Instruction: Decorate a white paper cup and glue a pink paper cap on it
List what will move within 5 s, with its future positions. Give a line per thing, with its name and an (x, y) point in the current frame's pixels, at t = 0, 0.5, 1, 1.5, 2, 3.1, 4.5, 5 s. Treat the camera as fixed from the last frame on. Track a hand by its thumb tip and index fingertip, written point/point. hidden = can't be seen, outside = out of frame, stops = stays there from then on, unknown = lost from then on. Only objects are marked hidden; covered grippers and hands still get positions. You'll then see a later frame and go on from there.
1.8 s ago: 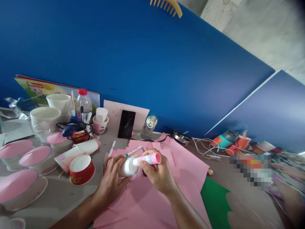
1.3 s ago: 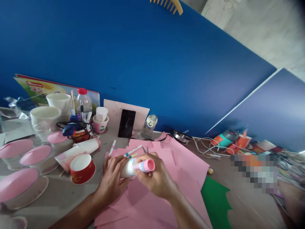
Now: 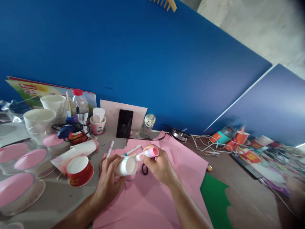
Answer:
white paper cup: (127, 167) (117, 156) (119, 158) (125, 162) (126, 163) (118, 156) (129, 173) (129, 173)
pink and white glue stick: (148, 153) (149, 148) (143, 143) (142, 144) (141, 134) (134, 132) stops
pink paper cone cap: (130, 176) (130, 176) (130, 176) (130, 176) (130, 176) (129, 172) (129, 166) (130, 171)
left hand: (122, 169)/(124, 159) (120, 162)/(113, 151) (122, 163)/(117, 152) (124, 169)/(122, 155) (125, 170)/(123, 156) (119, 162)/(114, 151) (129, 177)/(131, 168) (129, 177)/(131, 164)
right hand: (142, 156)/(143, 155) (143, 148)/(142, 142) (143, 148)/(139, 138) (143, 144)/(142, 146) (139, 136)/(140, 135) (129, 168)/(128, 160) (132, 172)/(129, 161) (135, 165)/(130, 164)

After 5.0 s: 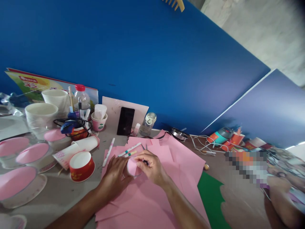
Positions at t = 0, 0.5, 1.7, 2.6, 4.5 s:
white paper cup: (130, 170) (129, 169) (132, 170) (129, 169) (135, 158)
pink paper cone cap: (132, 167) (132, 165) (134, 165) (132, 165) (138, 149)
left hand: (129, 174)/(132, 161) (128, 172)/(132, 162) (128, 174)/(132, 159) (126, 172)/(131, 165) (130, 166)/(127, 153)
right hand: (137, 161)/(132, 161) (128, 170)/(126, 157) (143, 160)/(134, 151) (126, 170)/(126, 159) unknown

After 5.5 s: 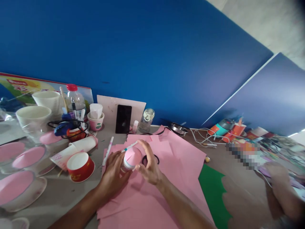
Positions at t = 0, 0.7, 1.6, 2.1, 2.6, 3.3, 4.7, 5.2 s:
white paper cup: (129, 163) (130, 170) (131, 170) (131, 169) (131, 169) (126, 160) (137, 152) (135, 155)
pink paper cone cap: (133, 156) (136, 163) (135, 162) (136, 162) (137, 161) (126, 148) (139, 142) (137, 144)
left hand: (128, 166)/(128, 153) (129, 174)/(131, 164) (130, 175)/(133, 161) (130, 174)/(133, 161) (130, 173)/(132, 158) (128, 162)/(125, 149) (121, 159)/(121, 150) outside
right hand: (135, 167)/(138, 141) (128, 173)/(126, 157) (133, 164)/(129, 161) (133, 166)/(129, 159) (136, 169)/(133, 149) (135, 163)/(133, 150) (137, 155)/(140, 150) (137, 158)/(139, 152)

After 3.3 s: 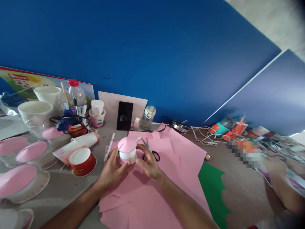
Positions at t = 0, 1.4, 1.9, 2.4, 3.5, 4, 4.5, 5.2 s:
white paper cup: (127, 156) (138, 149) (136, 152) (135, 153) (138, 146) (147, 138) (147, 138) (145, 140)
pink paper cone cap: (127, 144) (140, 139) (138, 140) (136, 142) (141, 136) (151, 129) (150, 128) (149, 130)
stacked white cups with pink cap: (14, 219) (14, 219) (14, 219) (14, 219) (118, 186) (132, 165) (126, 170) (109, 121)
left hand: (129, 159)/(126, 146) (123, 155)/(122, 146) outside outside (117, 167)/(108, 151) (133, 144)/(129, 141) (129, 146)/(127, 144) (112, 118)/(101, 103)
right hand: (135, 159)/(133, 146) (138, 151)/(141, 147) (138, 154)/(140, 148) (136, 156)/(138, 150) (141, 150)/(142, 145) (151, 140)/(147, 139) (153, 139)/(148, 140) (149, 142)/(147, 138)

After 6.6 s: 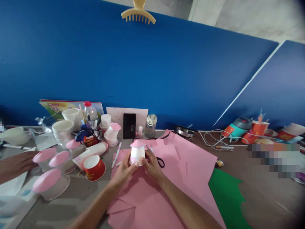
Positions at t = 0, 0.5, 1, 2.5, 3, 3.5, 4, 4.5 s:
white paper cup: (137, 155) (130, 154) (122, 151) (128, 163) (128, 163) (124, 164) (124, 163) (120, 157)
pink paper cone cap: (138, 144) (128, 143) (120, 140) (123, 149) (123, 150) (120, 151) (119, 150) (115, 146)
white marker with yellow cap: hidden hidden hidden (139, 157) (139, 155) (137, 151) (137, 151) (142, 148)
left hand: (140, 161)/(139, 151) (128, 154)/(133, 151) (115, 149)/(125, 150) (121, 161)/(126, 155) (122, 161)/(126, 154) (113, 160)/(124, 156) (116, 159)/(124, 155) (111, 153)/(119, 148)
right hand: (139, 157)/(137, 155) (146, 152)/(143, 149) (142, 158)/(136, 151) (141, 163)/(140, 169) (141, 163)/(142, 167) (141, 164)/(142, 170) (139, 164)/(142, 169) (148, 161)/(149, 163)

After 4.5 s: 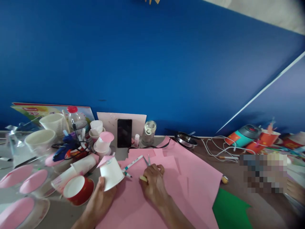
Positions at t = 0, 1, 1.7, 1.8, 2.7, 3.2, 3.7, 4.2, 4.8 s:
white paper cup: (112, 174) hidden (132, 198) (133, 201) (136, 207) (136, 212) (137, 203) (134, 190) (130, 192)
pink paper cone cap: (106, 160) hidden (129, 180) (133, 185) (143, 203) (143, 207) (141, 195) (134, 181) (130, 182)
white marker with yellow cap: (136, 176) (133, 179) (130, 165) stops
white marker with pink band: (113, 155) (113, 155) (113, 155) (113, 155) (113, 155) (103, 176) (137, 151) (155, 158) (141, 179)
right hand: (145, 177)/(146, 182) (135, 180)/(137, 186) (144, 174)/(143, 181) (146, 171)/(145, 178) (129, 169)/(124, 168) (109, 170)/(107, 173) (140, 148)/(139, 150) (158, 153)/(157, 156) (144, 172)/(144, 171)

